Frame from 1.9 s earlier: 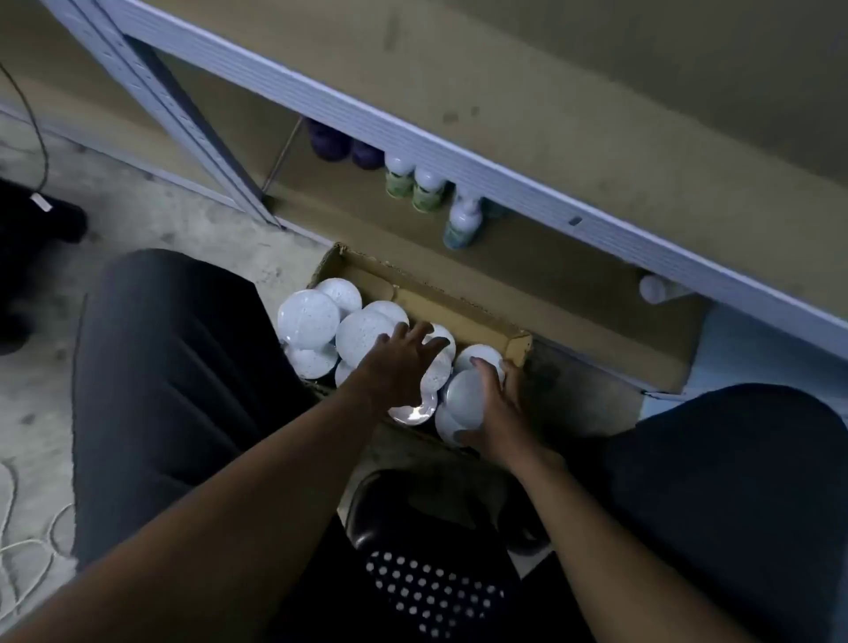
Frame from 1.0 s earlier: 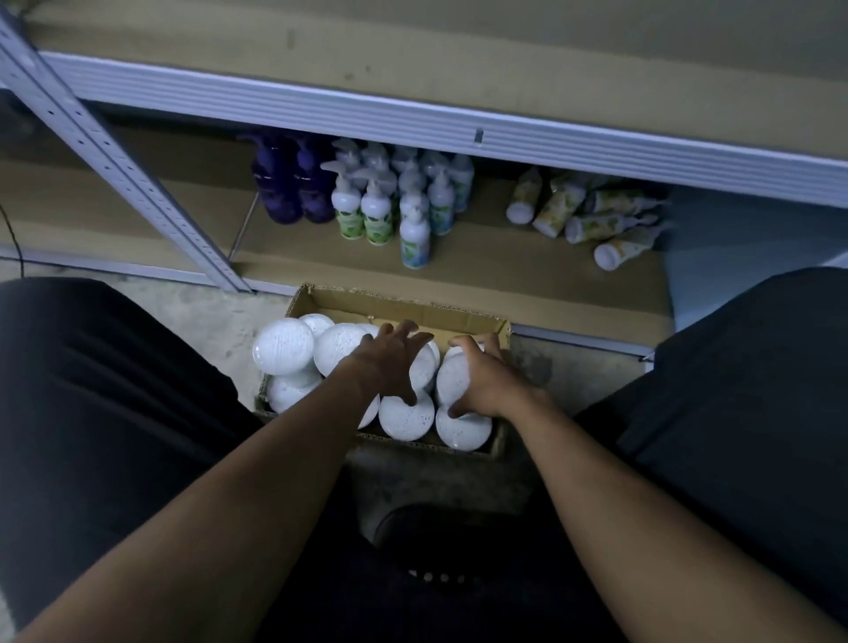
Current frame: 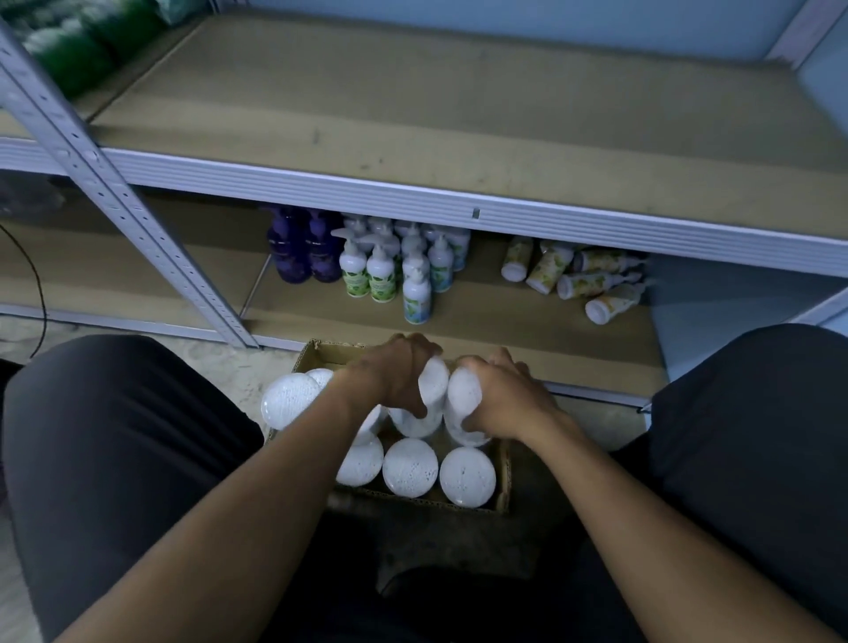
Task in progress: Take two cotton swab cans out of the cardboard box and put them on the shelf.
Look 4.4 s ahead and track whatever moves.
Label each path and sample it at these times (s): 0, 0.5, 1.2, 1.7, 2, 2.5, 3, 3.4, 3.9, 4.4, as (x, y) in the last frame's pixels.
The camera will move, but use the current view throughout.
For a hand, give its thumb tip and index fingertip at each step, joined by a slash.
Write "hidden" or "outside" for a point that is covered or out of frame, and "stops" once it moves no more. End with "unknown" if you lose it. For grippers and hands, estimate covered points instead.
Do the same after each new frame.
white cotton swab can: (417, 395) (464, 268) (655, 88) (649, 148) (651, 146) (642, 158) (665, 129) (679, 104) (689, 82) (699, 65)
white cotton swab can: (469, 404) (562, 287) (804, 97) (768, 161) (768, 160) (760, 161) (770, 137) (775, 114) (779, 85) (778, 70)
left hand: (423, 416)/(436, 353) (485, 294)/(511, 215) (711, 72)/outside (700, 136)/(718, 67) (712, 140)/(742, 37) (667, 160)/(697, 92) (693, 129)/(701, 84) (709, 103)/(722, 55) (722, 80)/(730, 34) (736, 59)/(741, 15)
right hand: (465, 422)/(459, 363) (537, 307)/(535, 225) (754, 74)/(792, 48) (736, 128)/(771, 103) (746, 159)/(773, 74) (798, 135)/(764, 95) (818, 92)/(784, 76) (810, 82)/(799, 42) (806, 62)/(781, 34) (797, 51)/(780, 19)

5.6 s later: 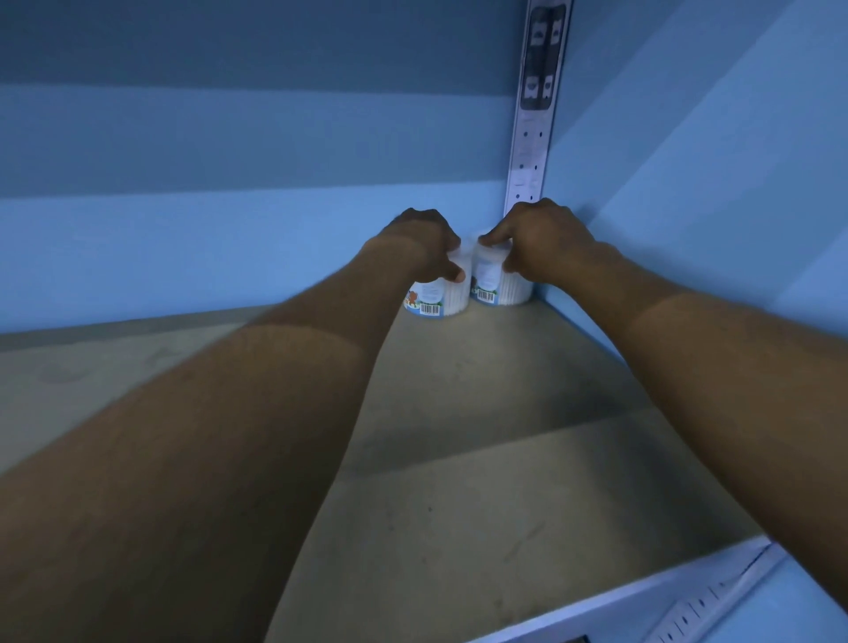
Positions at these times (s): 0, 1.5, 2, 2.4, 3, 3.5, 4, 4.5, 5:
left hand: (464, 267)/(447, 243) (312, 443)/(309, 330) outside unknown
right hand: (510, 252)/(482, 232) (364, 478)/(361, 328) outside/(54, 603) outside outside outside outside outside unknown

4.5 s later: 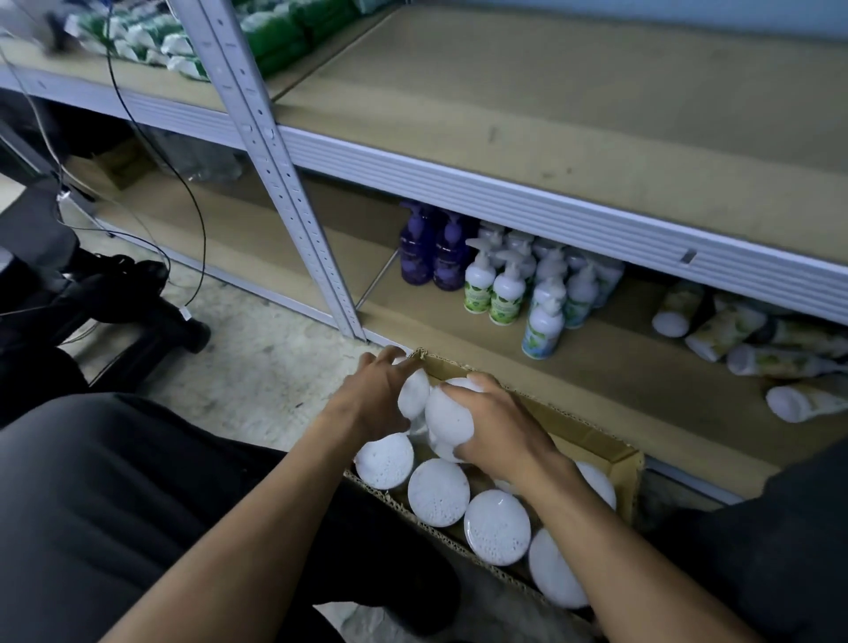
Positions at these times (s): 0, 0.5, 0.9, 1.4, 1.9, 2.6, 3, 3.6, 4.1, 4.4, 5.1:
white cotton swab can: (404, 396) (445, 359) (649, 214) outside outside outside outside outside outside outside outside
white cotton swab can: (453, 418) (520, 366) outside outside outside outside outside outside outside outside outside
left hand: (406, 425)/(425, 358) (449, 388)/(481, 309) (640, 264)/(664, 172) outside outside outside outside outside outside outside outside
right hand: (456, 451)/(436, 389) (530, 397)/(502, 328) (834, 313)/(788, 106) outside outside outside outside outside outside outside outside

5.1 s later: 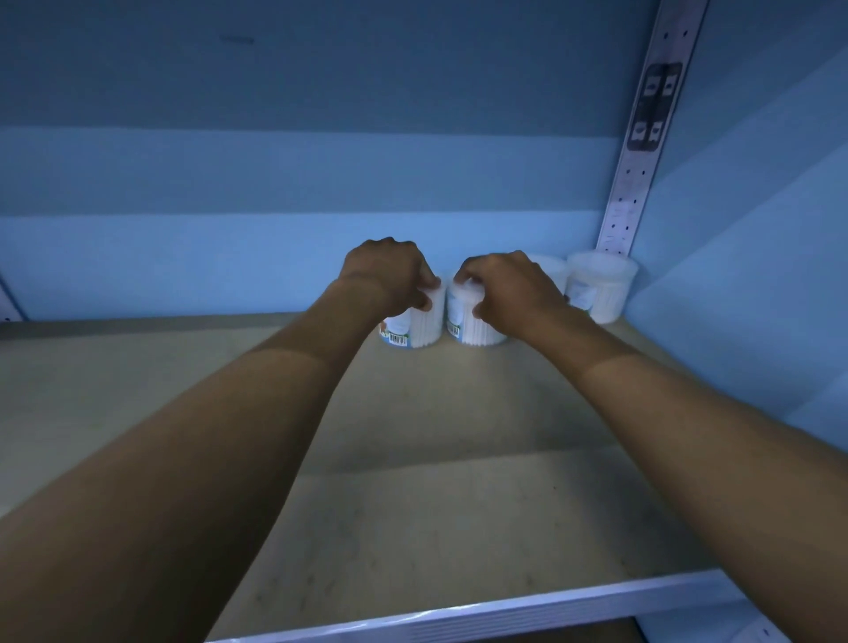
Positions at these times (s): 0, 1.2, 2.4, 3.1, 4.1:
white cotton swab can: (412, 314) (411, 288) stops
white cotton swab can: (477, 312) (475, 288) stops
left hand: (432, 299)/(431, 276) (418, 305)/(422, 261) outside outside outside
right hand: (488, 302)/(457, 276) (478, 295)/(470, 250) outside outside outside

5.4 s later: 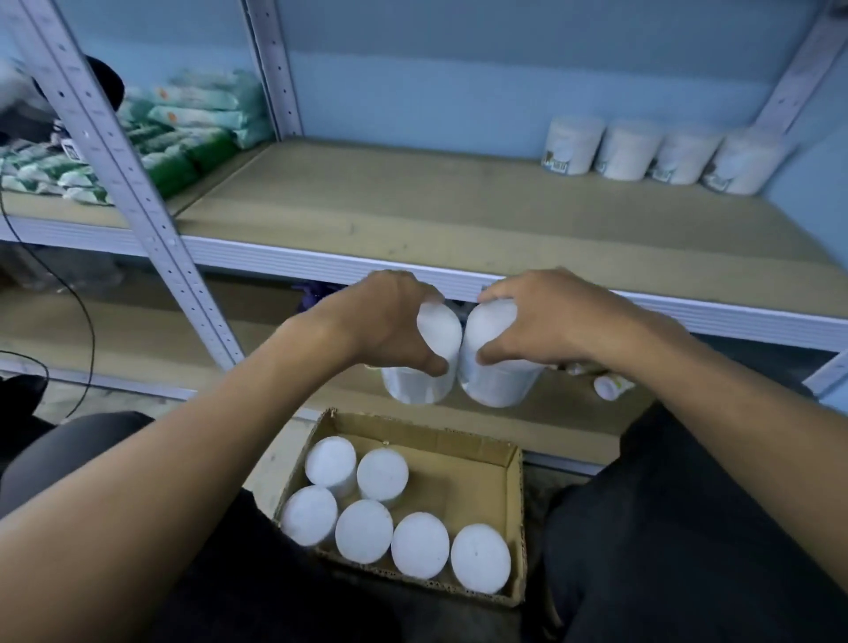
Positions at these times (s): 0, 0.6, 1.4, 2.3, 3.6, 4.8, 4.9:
white cotton swab can: (423, 353) (458, 202) (457, 212) (460, 208) (462, 158) (469, 142) (469, 141)
white cotton swab can: (500, 354) (549, 200) (534, 213) (529, 211) (514, 159) (517, 144) (518, 143)
left hand: (448, 369)/(434, 327) (496, 203)/(478, 146) (492, 205)/(477, 166) (467, 211)/(479, 174) (473, 157)/(474, 132) (482, 137)/(483, 114) (481, 136)/(483, 112)
right hand: (476, 359)/(471, 298) (514, 205)/(512, 152) (505, 211)/(508, 179) (532, 205)/(509, 184) (520, 152)/(509, 137) (513, 142)/(512, 112) (516, 140)/(513, 112)

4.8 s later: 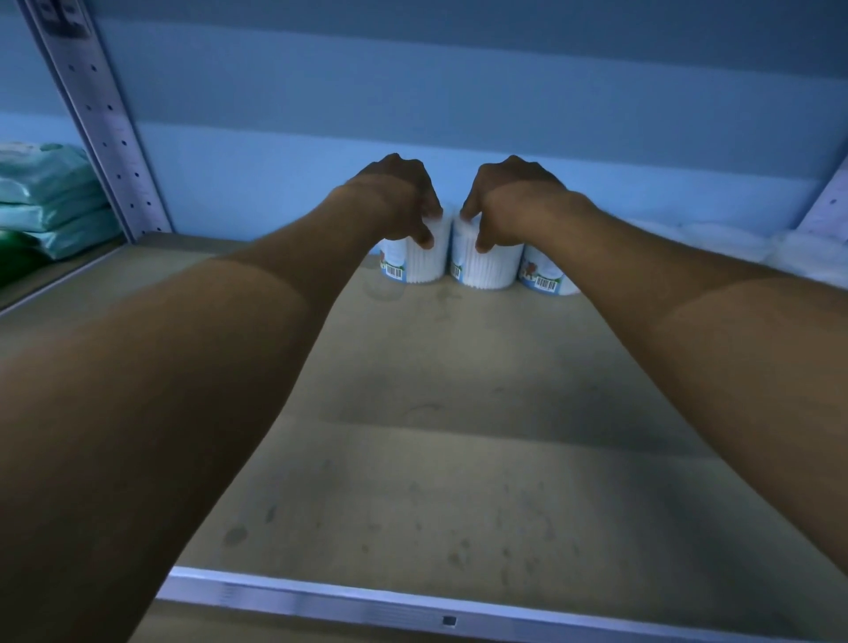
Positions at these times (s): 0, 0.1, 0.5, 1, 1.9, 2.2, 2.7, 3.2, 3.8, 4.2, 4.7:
left hand: (433, 241)/(432, 207) (431, 240)/(432, 205) (432, 256)/(428, 193) (397, 346)/(394, 249) outside/(271, 621) outside outside outside outside outside outside
right hand: (480, 249)/(474, 205) (484, 246)/(476, 206) (469, 262)/(476, 196) (450, 378)/(448, 267) outside/(374, 628) outside outside outside outside outside outside

